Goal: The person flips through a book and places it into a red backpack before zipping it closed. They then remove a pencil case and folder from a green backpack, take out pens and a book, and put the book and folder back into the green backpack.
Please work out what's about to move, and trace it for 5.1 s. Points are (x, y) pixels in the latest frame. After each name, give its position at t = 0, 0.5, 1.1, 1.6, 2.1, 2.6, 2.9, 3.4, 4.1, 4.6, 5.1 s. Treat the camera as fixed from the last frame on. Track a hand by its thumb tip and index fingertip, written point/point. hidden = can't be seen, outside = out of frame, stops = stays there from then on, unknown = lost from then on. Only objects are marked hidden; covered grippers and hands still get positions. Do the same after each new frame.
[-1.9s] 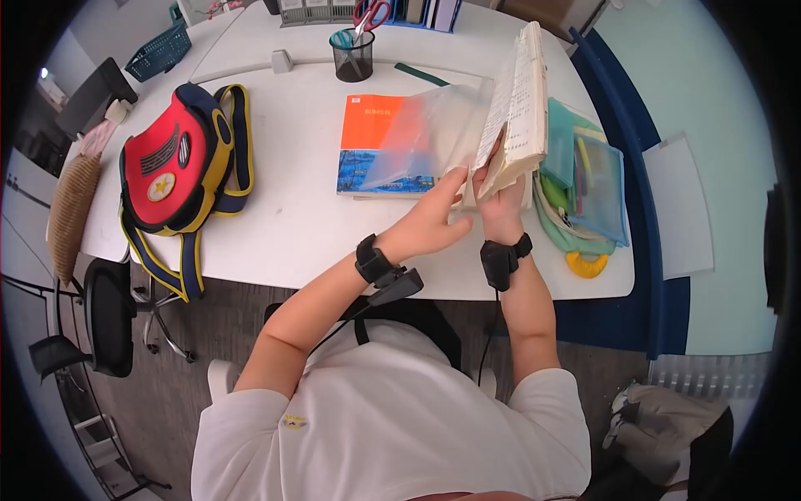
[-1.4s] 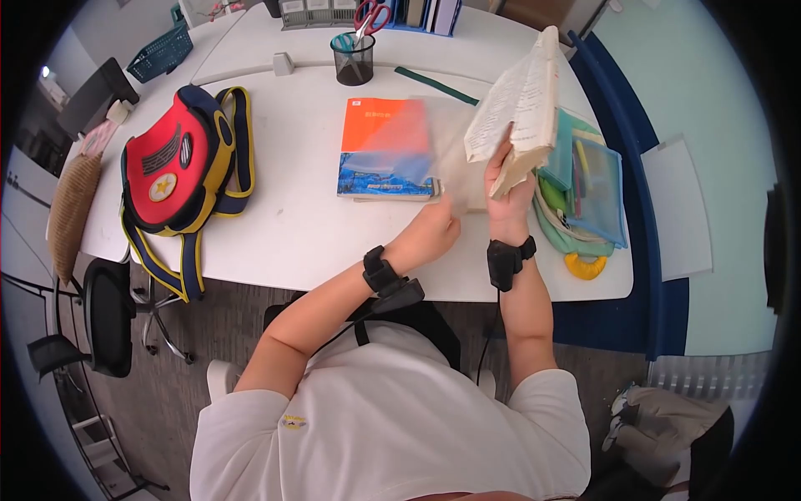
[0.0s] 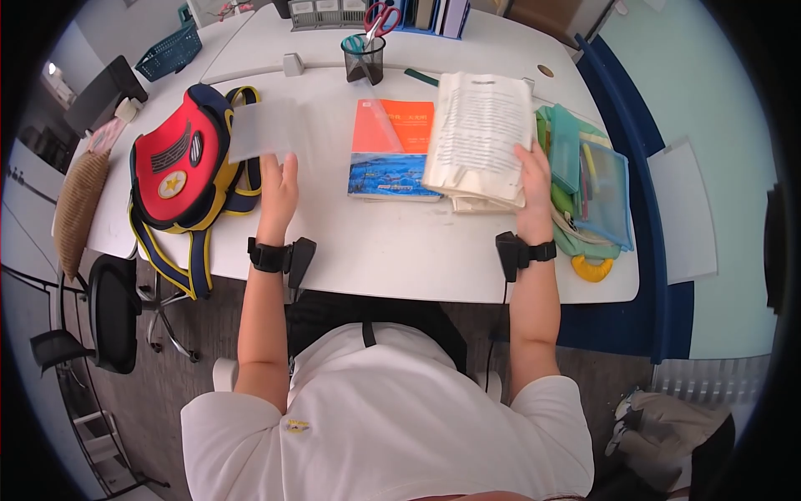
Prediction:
worn book with printed page: (481, 138) (415, 148) stops
clear plastic book cover: (307, 129) (326, 129) (306, 140) stops
worn white book with handwriting: (482, 204) (482, 204) (482, 204) (490, 154) (486, 159) (480, 159) (480, 159) (481, 160) (482, 159) (484, 159) (490, 159)
clear plastic book cover: hidden (497, 160) (497, 160) (487, 147) (427, 140) (415, 146) (413, 147) stops
left hand: (298, 156)/(280, 138) (345, 181)/(337, 151) (336, 175)/(316, 161) (448, 176)/(446, 165) (397, 141)/(399, 151) (379, 151)/(383, 161) (375, 156)/(381, 159) (376, 164)/(373, 146) (373, 171)/(369, 149) (375, 165)/(371, 141) (370, 168)/(365, 139)
right hand: (517, 145)/(513, 128) (443, 159)/(452, 132) (500, 172)/(522, 172) (515, 148)/(511, 138) (441, 209)/(447, 148) (457, 210)/(448, 157) (458, 208)/(446, 159) (461, 208)/(450, 152) (471, 189)/(461, 152) (474, 182)/(471, 172) (503, 192)/(511, 190)

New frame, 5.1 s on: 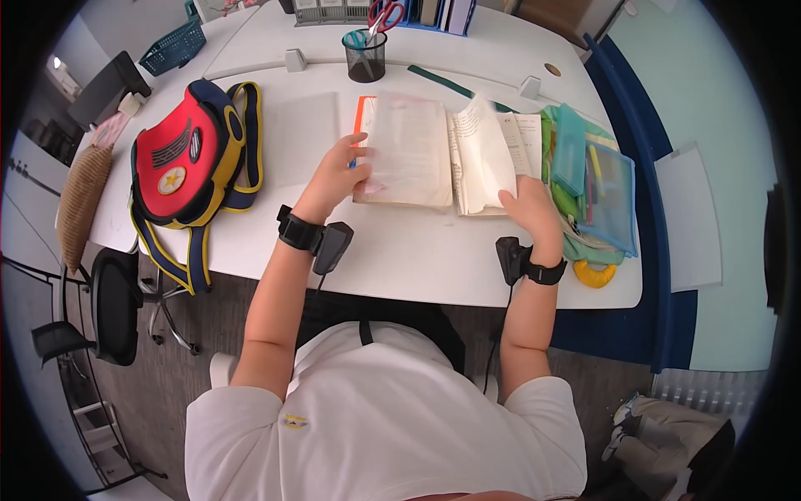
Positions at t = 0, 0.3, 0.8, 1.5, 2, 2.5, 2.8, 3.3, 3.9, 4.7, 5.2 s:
worn white book with handwriting: (492, 159) (496, 161) (496, 165) (482, 135) (444, 118) (408, 122) (401, 145) stops
clear plastic book cover: (408, 148) (411, 151) (414, 149) (462, 141) (451, 139) (508, 151) (552, 156) (577, 216) (516, 175) (362, 135) (279, 121)
left hand: (368, 166)/(364, 137) (382, 161)/(383, 130) (477, 177)/(461, 164) (452, 145)/(448, 132) (404, 127)/(406, 114) (369, 129)/(377, 121) (371, 145)/(371, 134) (481, 162)/(485, 174) (419, 133)/(464, 129) (358, 132)/(373, 114) (268, 127)/(272, 119)
right hand: (505, 193)/(513, 191) (518, 177)/(533, 159) (511, 176)/(531, 176) (531, 150)/(528, 128) (506, 154)/(500, 139) (556, 153)/(552, 138) (608, 169)/(609, 140) (619, 184)/(624, 166) (603, 177)/(604, 158) (510, 148)/(504, 134) (517, 184)/(540, 179)

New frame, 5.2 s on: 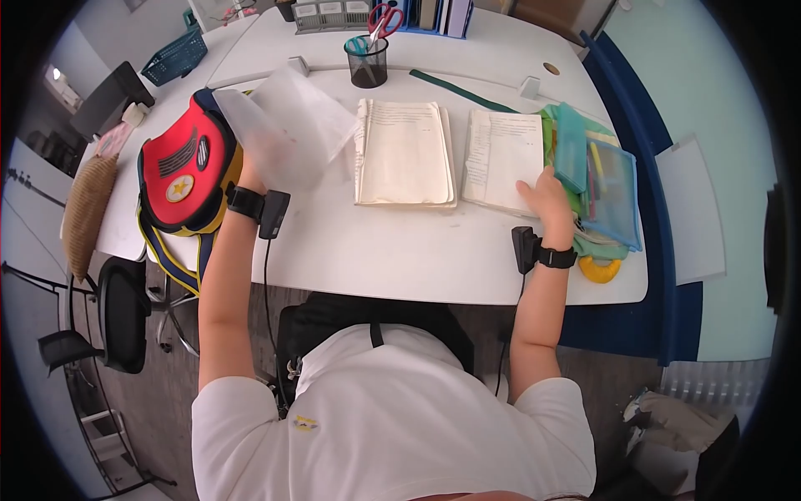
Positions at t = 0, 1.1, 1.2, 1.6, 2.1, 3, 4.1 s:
clear plastic book cover: (288, 128) (272, 145) (285, 151) (268, 146) stops
white book with torn spine: (503, 160) (493, 155) (495, 152) (502, 118) (414, 139) (403, 150) (392, 151)
clear plastic book cover: (503, 160) (495, 155) (497, 152) (506, 118) (419, 140) (347, 136) (315, 143)
left hand: (274, 134)/(278, 126) (269, 131)/(256, 112) (280, 148)/(267, 121) (300, 178)/(299, 147) (397, 175)/(398, 157) (333, 129)/(337, 145) (287, 142)/(285, 154)
right hand: (521, 184)/(543, 177) (521, 169)/(535, 146) (524, 165)/(538, 142) (543, 137)/(555, 113) (459, 159)/(465, 139) (378, 209)/(362, 149) (396, 181)/(388, 136)

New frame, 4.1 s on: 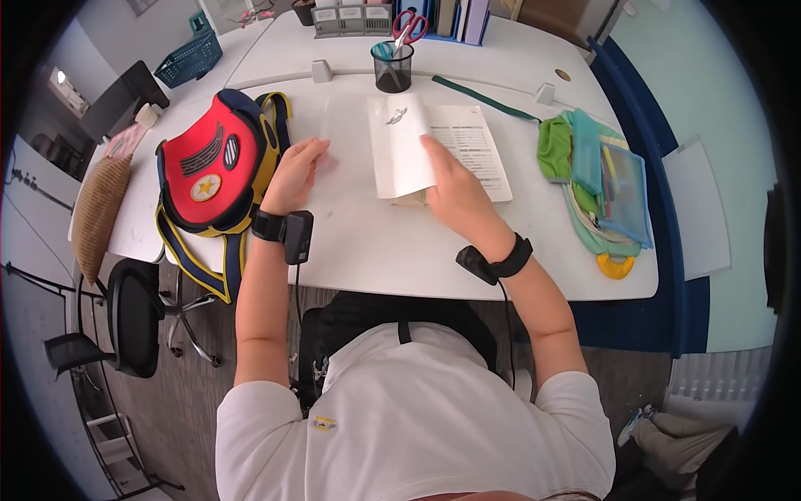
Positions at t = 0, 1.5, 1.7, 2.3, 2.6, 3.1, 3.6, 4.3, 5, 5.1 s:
white book with torn spine: (453, 153) (465, 146) (461, 127) (453, 123) (446, 128) (436, 124) (409, 120) (437, 156) stops
clear plastic book cover: (357, 144) (405, 146) (437, 158) (465, 148) (481, 143) (507, 134) (552, 126) (567, 109) (441, 118) (422, 114)
left hand: (325, 142)/(322, 154) (436, 151)/(430, 138) (428, 135)/(420, 116) (412, 134)/(407, 108) (405, 137)/(400, 110) (393, 135)/(390, 110) (368, 120)/(377, 106) (420, 148)/(423, 129) (401, 131)/(401, 102) (398, 134)/(379, 98)
right hand: (435, 183)/(429, 139) (503, 165)/(506, 140) (530, 143)/(516, 131) (511, 126)/(487, 120) (507, 130)/(487, 130) (522, 124)/(508, 128) (608, 123)/(597, 121) (636, 90)/(610, 52) (491, 101)/(472, 89) (469, 103)/(452, 89)

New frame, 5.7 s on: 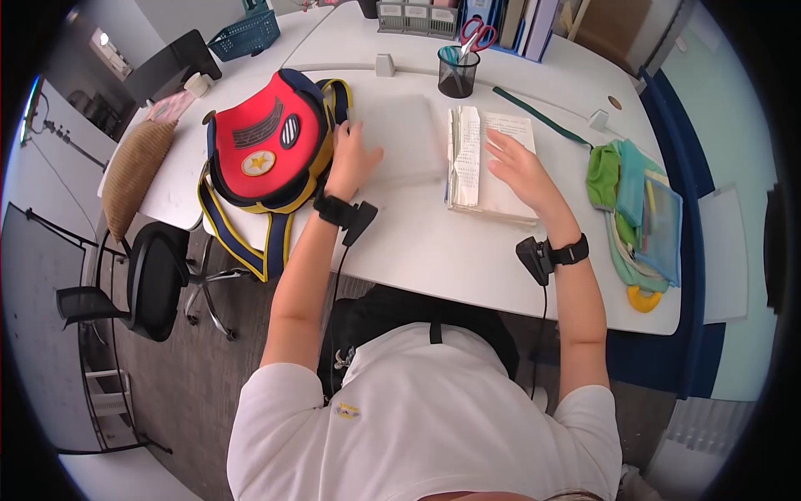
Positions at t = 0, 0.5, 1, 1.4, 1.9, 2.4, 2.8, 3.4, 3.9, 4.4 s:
white book with torn spine: (493, 163) (492, 163) (488, 162) (484, 152) (475, 137) stops
red backpack with navy and yellow trim: (269, 142) (265, 137) (263, 119) stops
teal plastic pencil case: (631, 183) (631, 183) (631, 183) (631, 183) (631, 183) (629, 167) (558, 136) (530, 153) stops
blue mesh zip folder with pens: (660, 230) (660, 230) (660, 230) (660, 230) (660, 230) (660, 230) (660, 230) (661, 231) (655, 216) (585, 123)
left hand: (379, 153)/(359, 122) (303, 153)/(293, 117) (295, 135)/(294, 98) (457, 210)/(459, 146) (442, 186)/(447, 128) (439, 189)/(444, 133) (441, 187)/(444, 134) (440, 182)/(442, 135) (437, 177)/(432, 132) (437, 179)/(430, 134)
right hand: (489, 164)/(488, 131) (510, 190)/(512, 162) (504, 185)/(517, 154) (494, 169)/(517, 137) (559, 155)/(581, 131) (614, 187)/(637, 174) (560, 167)/(572, 146) (618, 203)/(641, 182) (651, 218)/(650, 215) (602, 157)/(604, 149)

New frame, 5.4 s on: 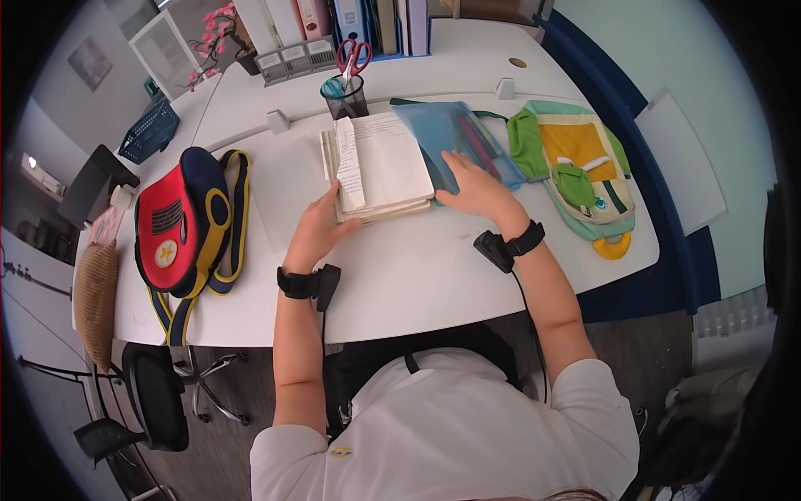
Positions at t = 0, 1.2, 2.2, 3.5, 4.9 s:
blue mesh zip folder with pens: (461, 147) (461, 127) (498, 116) (505, 114) (465, 148)
left hand: (358, 222)/(335, 180) (357, 223)/(334, 180) (337, 243)/(316, 198) (314, 219)/(314, 201) (355, 191)/(338, 187)
right hand: (442, 194)/(449, 153) (487, 139)/(478, 130) (545, 128)/(531, 116) (540, 126)/(528, 115) (450, 206)/(446, 162)

